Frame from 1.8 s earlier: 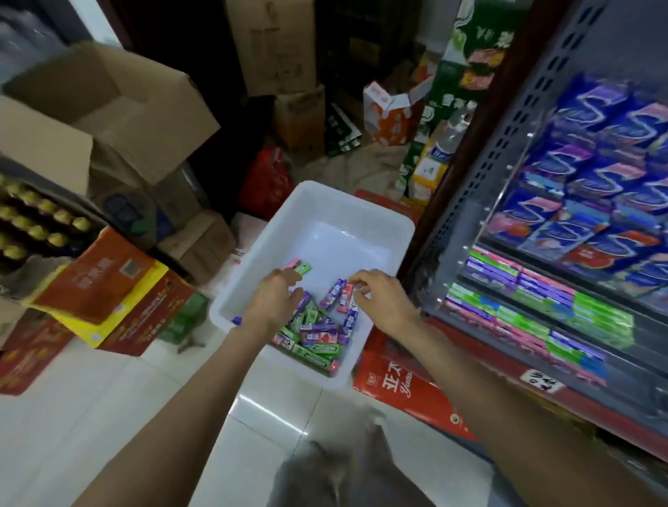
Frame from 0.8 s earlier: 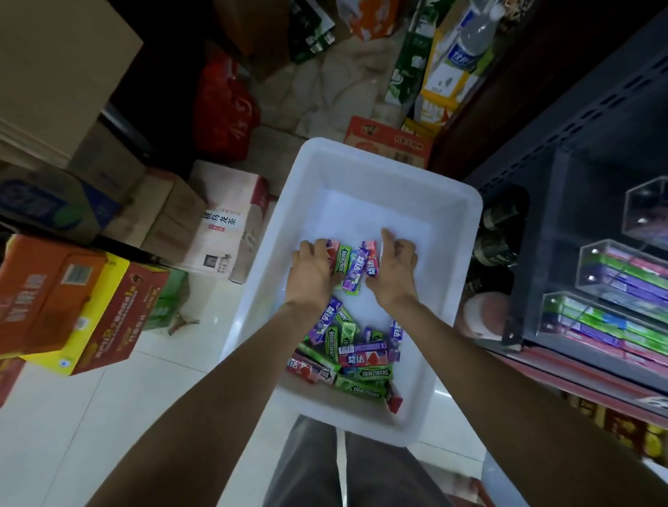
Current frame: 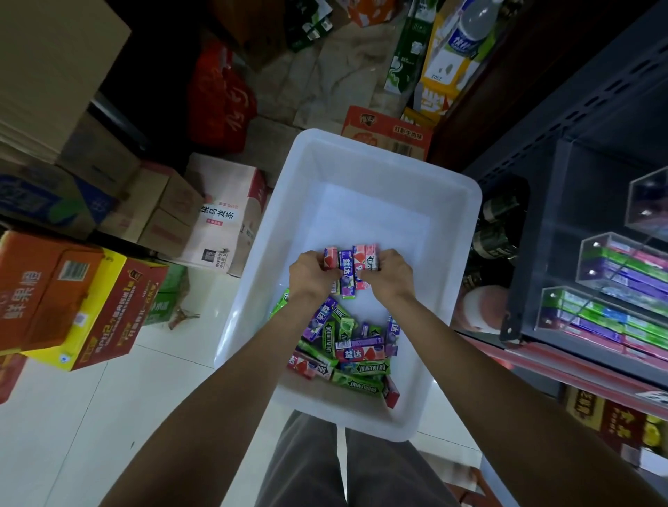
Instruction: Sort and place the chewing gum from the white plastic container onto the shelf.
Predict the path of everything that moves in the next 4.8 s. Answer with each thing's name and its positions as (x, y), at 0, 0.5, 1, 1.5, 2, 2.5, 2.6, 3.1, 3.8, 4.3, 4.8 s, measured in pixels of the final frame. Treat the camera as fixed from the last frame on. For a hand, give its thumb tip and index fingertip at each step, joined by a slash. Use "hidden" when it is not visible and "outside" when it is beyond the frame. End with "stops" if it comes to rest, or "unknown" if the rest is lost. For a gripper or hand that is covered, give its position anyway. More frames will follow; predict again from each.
red and pink gum pack: (331, 257) (326, 254) (431, 233) outside outside outside outside outside outside outside outside
green Doublemint gum pack: (338, 259) (337, 263) (469, 252) outside outside outside outside outside outside outside outside
red and pink gum pack: (360, 266) (359, 262) (510, 243) outside outside outside outside outside stops
pink and white gum pack: (371, 258) (372, 259) (656, 314) hidden hidden outside outside outside outside outside outside
purple gum pack: (347, 272) (349, 273) (406, 307) stops
left hand: (338, 269)/(332, 264) (333, 269)/(337, 271) (469, 242)/(472, 235) outside outside outside outside outside outside outside outside
right hand: (360, 271)/(374, 264) (361, 265)/(366, 258) (496, 252)/(497, 231) outside outside outside outside outside outside outside outside

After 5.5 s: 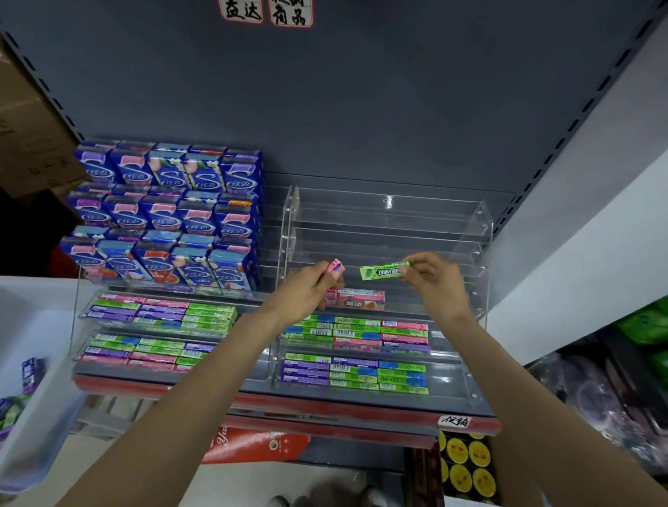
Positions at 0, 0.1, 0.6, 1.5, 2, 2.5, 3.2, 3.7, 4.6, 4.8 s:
red and pink gum pack: (335, 269) (334, 270) (331, 270) (344, 269) (364, 255) (373, 264) (384, 276) (373, 282) (348, 285) (348, 285)
green Doublemint gum pack: (384, 271) (393, 275) (370, 288) (359, 288) stops
left hand: (339, 268)/(341, 275) (339, 269)/(341, 278) (336, 269)/(339, 279) (337, 278)/(344, 269) (371, 258)/(364, 251) (365, 262)/(369, 245) (338, 292)/(353, 278) (345, 301)/(348, 273) (74, 339)/(82, 328) outside
right hand: (401, 269)/(401, 263) (404, 264)/(400, 255) (370, 289)/(363, 274) (381, 282)/(374, 276) (374, 277)/(371, 264) (378, 286)/(379, 278) (396, 276)/(395, 270) (387, 287)/(392, 279) (122, 319)/(119, 313) (4, 358)/(2, 354)

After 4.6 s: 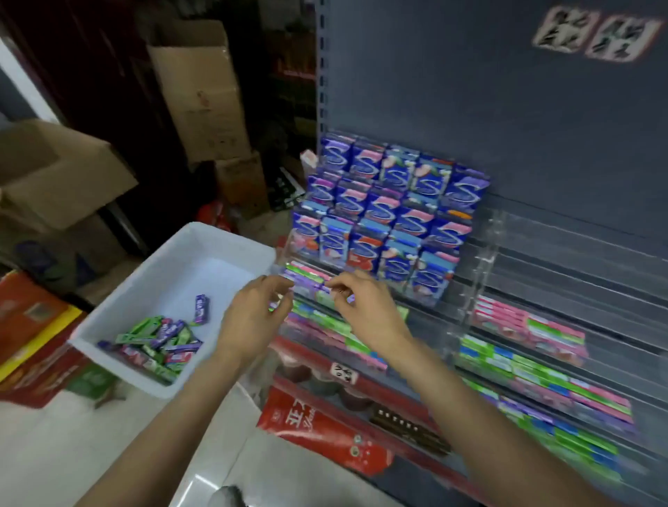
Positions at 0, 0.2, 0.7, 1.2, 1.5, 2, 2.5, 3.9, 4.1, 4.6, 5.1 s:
purple gum pack: (201, 308) (201, 308) (201, 308) (208, 295) (211, 303) (179, 298) (143, 320) (440, 268) (497, 266) (508, 246) (502, 249)
green Doublemint gum pack: hidden hidden hidden hidden hidden hidden (175, 325) (496, 271) (569, 275) (545, 258) (506, 285)
green and blue gum pack: hidden hidden hidden (201, 303) (205, 306) (172, 298) (137, 308) (432, 251) (489, 247) (503, 227) (497, 232)
purple gum pack: hidden hidden (170, 328) (182, 312) (184, 310) (164, 301) (127, 309) (416, 245) (472, 240) (488, 222) (483, 226)
left hand: (292, 294)/(296, 286) (181, 298)/(187, 295) (160, 337)/(168, 311) (173, 318)/(177, 310) (175, 310)/(177, 309) (170, 293)/(172, 297) (146, 303)/(149, 306) (446, 258)/(438, 265) (502, 251)/(497, 260) (517, 234)/(512, 242) (511, 236)/(504, 240)
right hand: (337, 290)/(329, 284) (226, 291)/(221, 287) (185, 319)/(186, 306) (202, 312)/(213, 293) (200, 318)/(217, 305) (170, 303)/(170, 298) (173, 326)/(180, 319) (510, 271)/(519, 267) (581, 283)/(601, 278) (540, 257)/(539, 241) (520, 288)/(514, 276)

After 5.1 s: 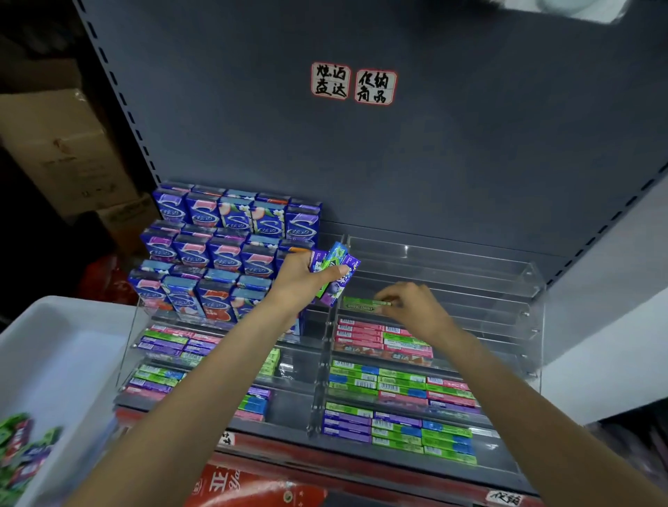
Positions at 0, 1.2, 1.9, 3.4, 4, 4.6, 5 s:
purple gum pack: (340, 279) (372, 268) (364, 295) stops
green and blue gum pack: (332, 263) (340, 262) (337, 271) (382, 281) (366, 290) (372, 290) (372, 290)
purple gum pack: (318, 260) (325, 261) (317, 275) (327, 267) (339, 268) (375, 259) (412, 287)
left hand: (345, 265)/(339, 270) (355, 260)/(353, 262) (336, 270)/(342, 268) (330, 258)/(334, 254) (339, 266)/(347, 252) (376, 265)/(372, 255) (362, 302)/(363, 280)
right hand: (375, 306)/(372, 294) (374, 288)/(374, 284) (380, 295)/(375, 288) (402, 285)/(399, 275) (388, 287)/(380, 280) (377, 283)/(375, 274) (425, 296)/(425, 288)

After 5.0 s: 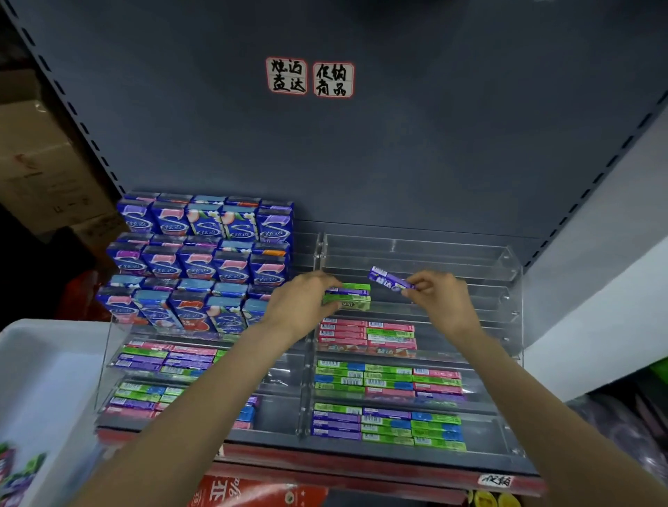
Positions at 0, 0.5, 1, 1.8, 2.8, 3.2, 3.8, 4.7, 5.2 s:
purple gum pack: (391, 280) (388, 285) (362, 282) (355, 282) stops
purple gum pack: hidden hidden hidden hidden (3, 484) (33, 460) (47, 419) outside (195, 323)
red and pink gum pack: hidden hidden hidden hidden outside (23, 470) (37, 432) outside (170, 356)
green Doublemint gum pack: hidden hidden hidden hidden hidden hidden (14, 445) outside (173, 328)
green Doublemint gum pack: hidden hidden hidden hidden outside outside outside outside (137, 312)
left hand: (342, 300)/(342, 277) (314, 305)/(341, 277) (321, 304)/(341, 274) (306, 312)/(313, 285) outside outside outside outside (187, 319)/(176, 330)
right hand: (405, 289)/(405, 280) (402, 288)/(400, 279) (376, 305)/(380, 279) (338, 311)/(335, 290) outside/(7, 444) (28, 470)/(39, 445) (43, 433)/(63, 413) outside (197, 335)/(199, 326)

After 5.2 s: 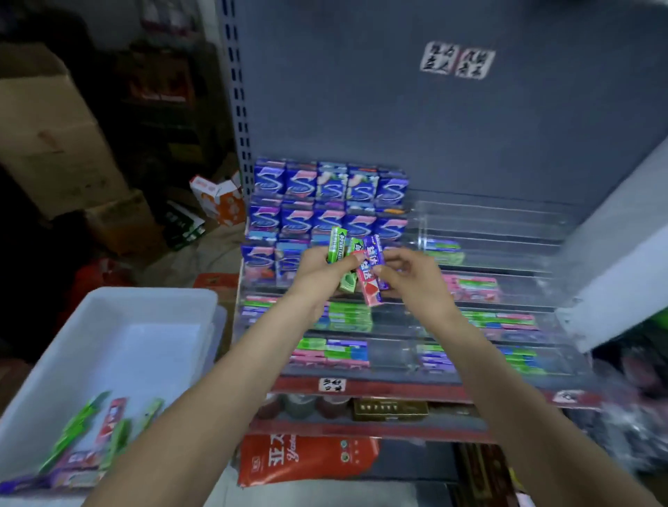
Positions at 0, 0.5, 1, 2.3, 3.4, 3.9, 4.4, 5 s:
purple gum pack: (375, 257) (513, 251) (504, 242) (512, 253) stops
red and pink gum pack: (367, 280) (476, 244) (473, 230) (502, 226) (484, 249) (485, 250) (500, 251) (500, 251)
green Doublemint gum pack: (352, 262) (450, 235) (449, 221) (472, 220) (459, 227) (460, 230) (482, 246) (493, 241)
green Doublemint gum pack: (336, 245) (443, 220) (444, 206) (463, 207) (454, 212) (455, 215) (483, 228) (481, 232)
left hand: (363, 255)/(358, 263) (462, 224)/(457, 232) (459, 212)/(455, 217) (484, 216)/(471, 217) (465, 228)/(459, 225) (466, 231)/(461, 228) (486, 245)/(483, 242) (481, 240)/(469, 237)
right hand: (370, 269)/(369, 263) (512, 257)/(511, 224) (505, 236)/(499, 220) (496, 238)/(497, 228) (489, 250)/(478, 246) (489, 249)/(478, 250) (503, 227)/(485, 237) (504, 227)/(502, 236)

